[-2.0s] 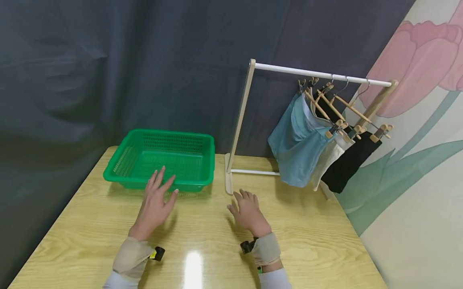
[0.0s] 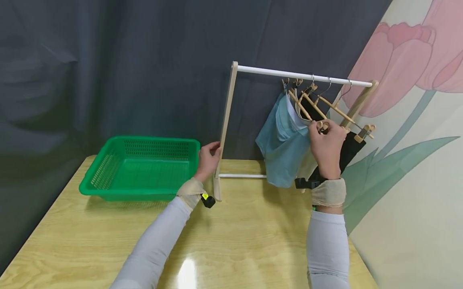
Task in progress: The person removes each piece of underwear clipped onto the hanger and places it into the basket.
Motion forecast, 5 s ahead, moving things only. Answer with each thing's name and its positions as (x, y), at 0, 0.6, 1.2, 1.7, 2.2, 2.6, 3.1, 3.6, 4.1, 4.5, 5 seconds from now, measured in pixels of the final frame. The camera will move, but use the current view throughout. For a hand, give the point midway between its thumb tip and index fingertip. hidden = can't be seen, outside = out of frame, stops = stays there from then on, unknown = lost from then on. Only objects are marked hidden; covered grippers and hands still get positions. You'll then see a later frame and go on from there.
light blue underwear: (283, 143) (282, 144) (261, 187) (262, 206) (238, 211) (216, 206) (206, 202) (207, 201) (207, 201) (207, 202) (197, 215)
wooden clip hanger: (300, 106) (298, 110) (270, 156) (250, 180) (225, 182) (206, 176) (200, 172) (202, 173) stops
left hand: (226, 145) (226, 145) (225, 148) (212, 162) (219, 179) (204, 179) (199, 173) (201, 175) (202, 174) stops
right hand: (322, 126) (320, 133) (301, 175) (288, 193) (271, 193) (254, 177) (249, 167) (251, 171) (251, 170) stops

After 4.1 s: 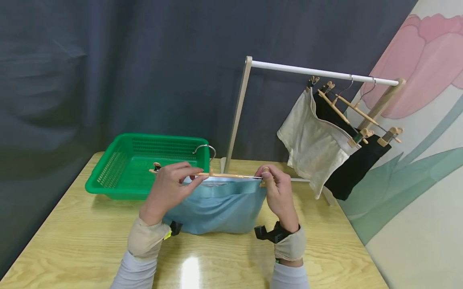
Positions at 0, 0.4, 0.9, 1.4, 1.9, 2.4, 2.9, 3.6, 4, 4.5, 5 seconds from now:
light blue underwear: (216, 206) (216, 206) (205, 219) (207, 220) (208, 220) (204, 221) (198, 217) (197, 217) (201, 220) (202, 226) (202, 226)
wooden clip hanger: (211, 174) (211, 174) (213, 174) (218, 175) (221, 178) (223, 176) (227, 176) (228, 175) stops
left hand: (211, 177) (211, 177) (214, 177) (217, 178) (219, 179) (211, 168) (192, 165) (194, 168) stops
right hand: (265, 174) (264, 173) (265, 170) (243, 171) (229, 180) (232, 179) (237, 178) stops

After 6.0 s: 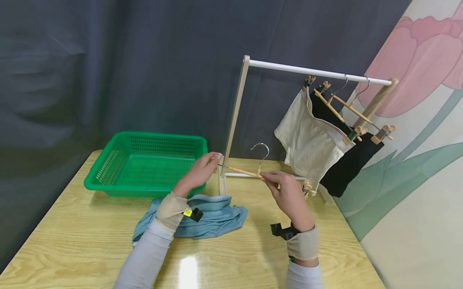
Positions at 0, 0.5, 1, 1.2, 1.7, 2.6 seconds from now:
wooden clip hanger: (259, 176) (287, 163) (296, 123) (301, 110) (300, 96) (296, 104)
left hand: (226, 154) (231, 142) (233, 140) stops
right hand: (266, 178) (295, 165) (301, 124) (306, 109) (306, 104) (303, 109)

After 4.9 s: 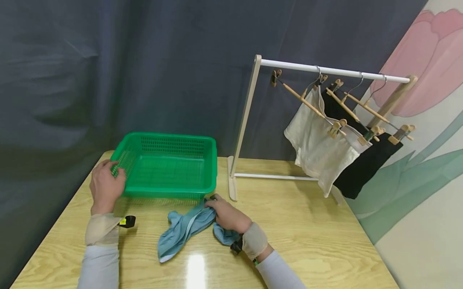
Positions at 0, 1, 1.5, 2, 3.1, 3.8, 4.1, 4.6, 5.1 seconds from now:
light blue underwear: (194, 225) (199, 232) (200, 233) (204, 230) (200, 151) (183, 159) (183, 172) (177, 176) (179, 176)
left hand: (123, 165) (120, 164) (114, 169) (114, 169) unknown
right hand: (215, 210) (211, 220) (213, 218) (218, 212) (217, 139) (194, 148) (193, 164) (196, 183) (195, 178)

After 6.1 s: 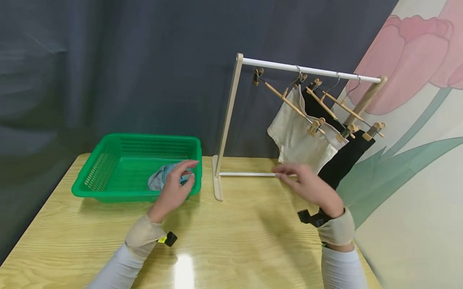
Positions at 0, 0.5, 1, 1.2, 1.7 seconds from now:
left hand: (201, 167) (223, 150) (228, 146) stops
right hand: (279, 174) (347, 110) (336, 124) (335, 123) (338, 118)

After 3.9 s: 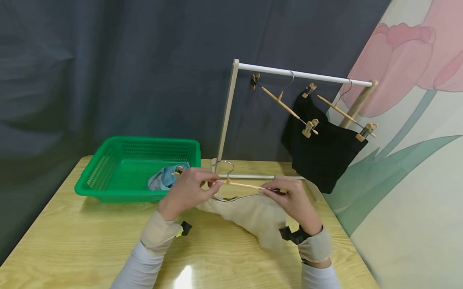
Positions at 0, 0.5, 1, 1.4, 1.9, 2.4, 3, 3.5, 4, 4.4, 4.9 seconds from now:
cream underwear: (250, 214) (218, 201) (215, 199) (216, 198) (196, 212) (197, 211) (196, 212) (186, 207) (185, 207) (183, 209) (183, 212)
wooden clip hanger: (229, 183) (203, 171) (200, 169) (201, 167) (203, 168) (208, 171) (217, 172) stops
left hand: (227, 185) (202, 174) (198, 172) (199, 171) (202, 171) (205, 174) (206, 167) (182, 159) stops
right hand: (266, 193) (254, 158) (251, 160) (254, 162) (255, 161) (235, 169) (232, 174) stops

